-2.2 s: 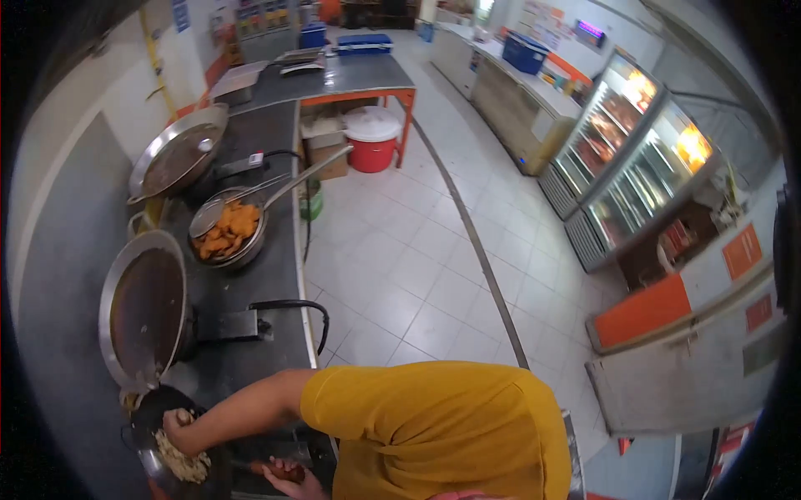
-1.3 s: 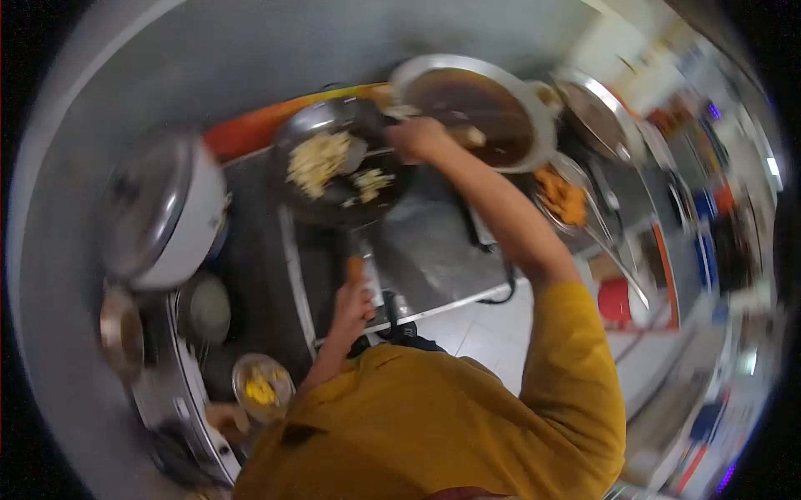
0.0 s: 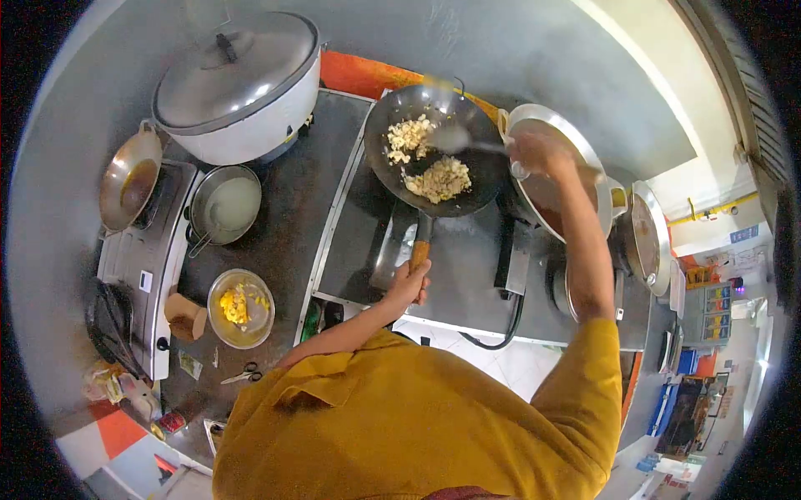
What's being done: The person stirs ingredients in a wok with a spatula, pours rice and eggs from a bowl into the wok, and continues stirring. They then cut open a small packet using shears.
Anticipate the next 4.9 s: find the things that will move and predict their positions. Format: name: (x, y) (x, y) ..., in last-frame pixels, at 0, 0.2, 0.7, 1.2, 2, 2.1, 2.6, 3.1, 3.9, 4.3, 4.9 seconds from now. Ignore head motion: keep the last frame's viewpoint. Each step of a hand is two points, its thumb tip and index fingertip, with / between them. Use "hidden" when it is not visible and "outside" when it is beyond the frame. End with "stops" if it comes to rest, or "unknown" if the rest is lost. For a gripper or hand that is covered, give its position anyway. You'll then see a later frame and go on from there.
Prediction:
metal spatula with wooden handle: (503, 150) (484, 164) (497, 180) (500, 187) (522, 168) (504, 169) (499, 158) (495, 148) (492, 150) (475, 155) (499, 169)
right hand: (513, 161)/(515, 158) (496, 169)/(493, 164) (517, 184)/(515, 181) (516, 187)/(527, 192) (520, 163)/(543, 166) (510, 161)/(534, 166) (510, 157)/(535, 158) (502, 162)/(508, 148) (510, 163)/(508, 159) (497, 160)/(489, 153) (506, 173)/(512, 169)

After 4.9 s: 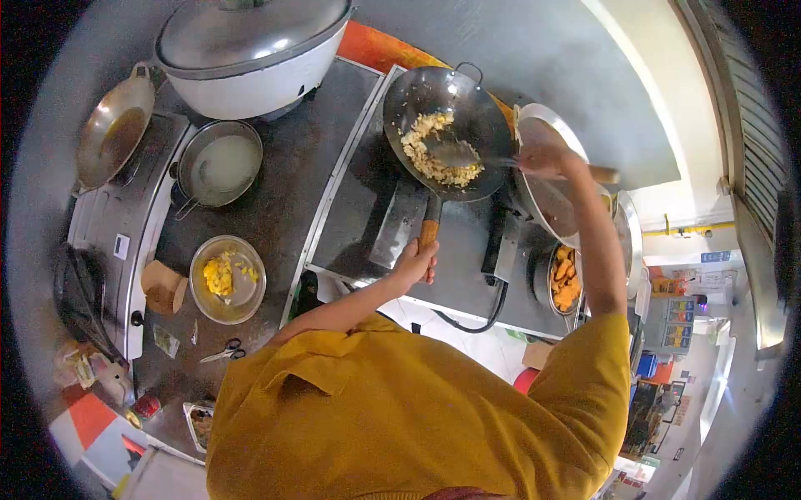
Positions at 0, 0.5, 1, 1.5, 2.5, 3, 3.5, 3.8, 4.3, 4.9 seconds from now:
metal spatula with wooden handle: (516, 162) (511, 156) (546, 152) (514, 143) (518, 142) (513, 157) (502, 164) (508, 170) (507, 165) (535, 147)
right hand: (522, 167)/(527, 164) (526, 162)/(536, 162) (544, 149)/(562, 150) (519, 149)/(531, 147) (519, 149)/(523, 145) (520, 152)/(519, 150) (513, 171)/(506, 161) (517, 178)/(513, 171) (520, 173)/(521, 164) (526, 139)/(549, 143)

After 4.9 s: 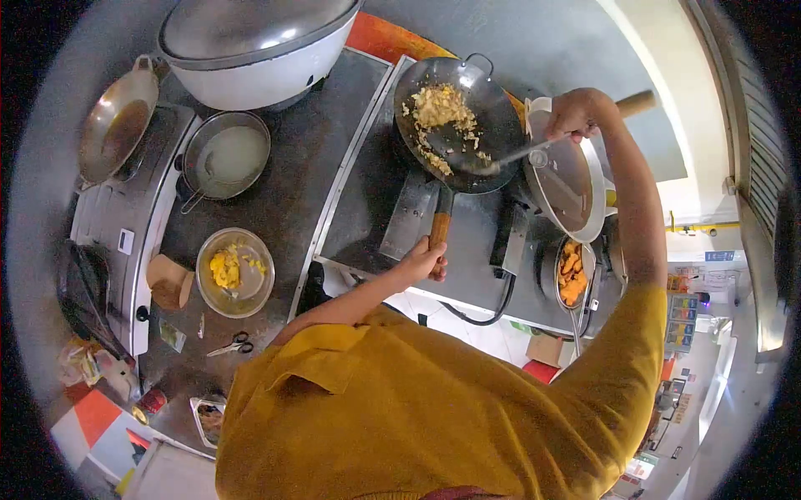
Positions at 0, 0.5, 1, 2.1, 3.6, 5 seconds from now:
metal spatula with wooden handle: (548, 142) (531, 142) (532, 140) (509, 154) (510, 146) (528, 153)
left hand: (445, 242)/(441, 247) (452, 242)/(447, 247) (456, 246)/(449, 249) (427, 244)/(425, 252) (401, 272)/(401, 278) (453, 242)/(449, 255)
right hand: (540, 134)/(562, 139) (540, 140)/(547, 138) (534, 141)/(537, 140) (515, 158)/(514, 156) (511, 139)/(526, 147) (523, 151)/(531, 155)

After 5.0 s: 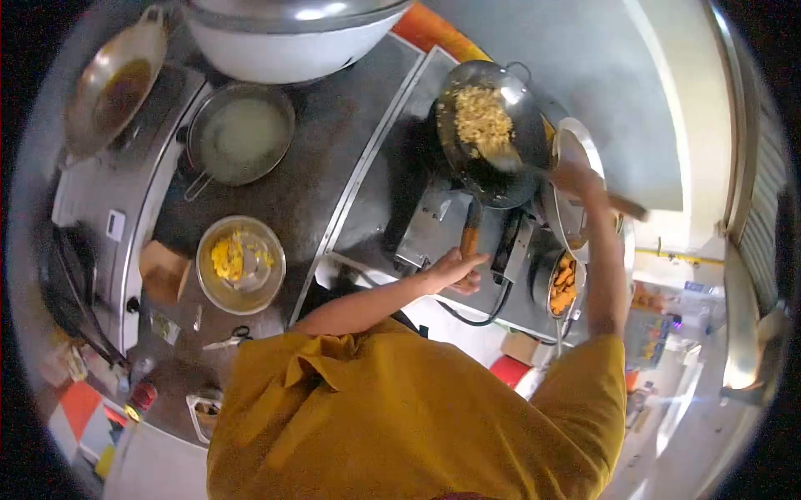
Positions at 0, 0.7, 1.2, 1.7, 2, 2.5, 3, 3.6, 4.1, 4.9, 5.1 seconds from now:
metal spatula with wooden handle: (557, 179) (563, 172) (566, 166) (544, 162) (547, 171) (559, 194) (547, 153) (564, 159) (536, 185) (555, 183) (581, 186)
right hand: (553, 177)/(558, 181) (562, 171)/(563, 169) (566, 164)/(565, 163) (546, 168)/(543, 166) (551, 175)/(553, 174) (559, 196)/(551, 191) (544, 162)/(544, 161) (563, 164)/(563, 165) (540, 188)/(540, 190) (561, 182)/(568, 184) (576, 182)/(589, 184)

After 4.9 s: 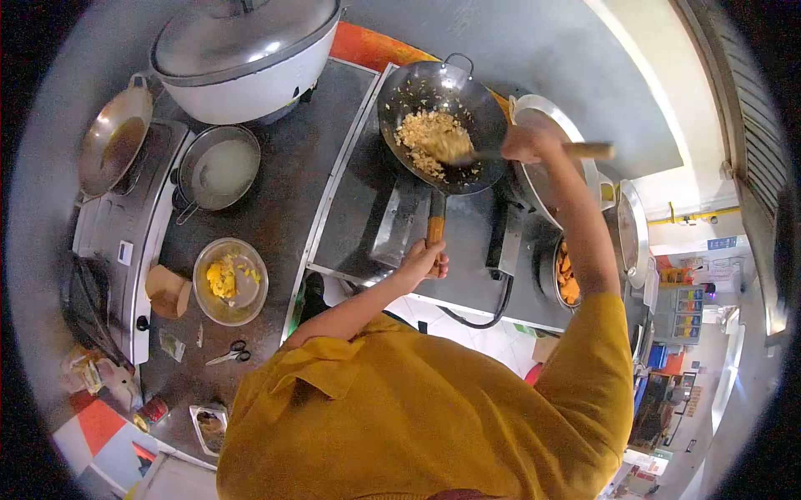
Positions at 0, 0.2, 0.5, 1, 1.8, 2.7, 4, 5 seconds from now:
metal spatula with wooden handle: (509, 152) (531, 144) (513, 142) (498, 132) (507, 122) (489, 146) (450, 156) (471, 189)
steel mixing bowl: (230, 281) (230, 281) (230, 281) (230, 281) (230, 281) (230, 281) (230, 281) (266, 255)
left hand: (443, 242)/(440, 249) (441, 240)/(438, 248) (441, 234)/(438, 244) (440, 235)/(437, 240) (439, 235)/(436, 243) (433, 247)/(430, 253) (172, 345)/(167, 343) (203, 431)/(198, 416)
right hand: (516, 149)/(524, 149) (525, 141)/(540, 139) (507, 146)/(524, 149) (501, 142)/(501, 137) (508, 130)/(511, 124) (495, 148)/(498, 152) (449, 153)/(451, 145) (297, 278)/(296, 272)

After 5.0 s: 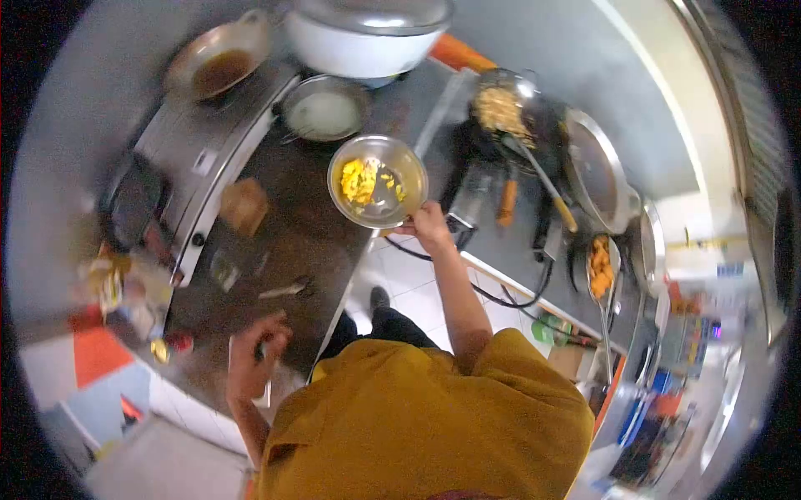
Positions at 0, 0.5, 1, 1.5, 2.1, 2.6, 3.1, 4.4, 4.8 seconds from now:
metal spatula with wooden handle: (538, 171) (538, 171) (538, 171) (538, 171) (539, 176) (553, 157) (577, 127) (579, 142) (564, 128)
steel mixing bowl: (377, 181) (520, 100) (530, 85) (349, 205) (326, 191) stops
left hand: (284, 332)/(282, 314) (378, 297)/(375, 290) (395, 275)/(386, 267) (347, 232)/(327, 229) (451, 239)/(446, 238) (443, 235)/(442, 234) (516, 192)/(513, 203) stops
right hand: (409, 202)/(404, 200) (548, 119)/(554, 98) (548, 113)/(551, 109) (384, 212)/(385, 212) (557, 202)/(570, 198) (558, 154)/(556, 152) (582, 122)/(581, 120) (578, 145)/(580, 148) (579, 137)/(574, 132)

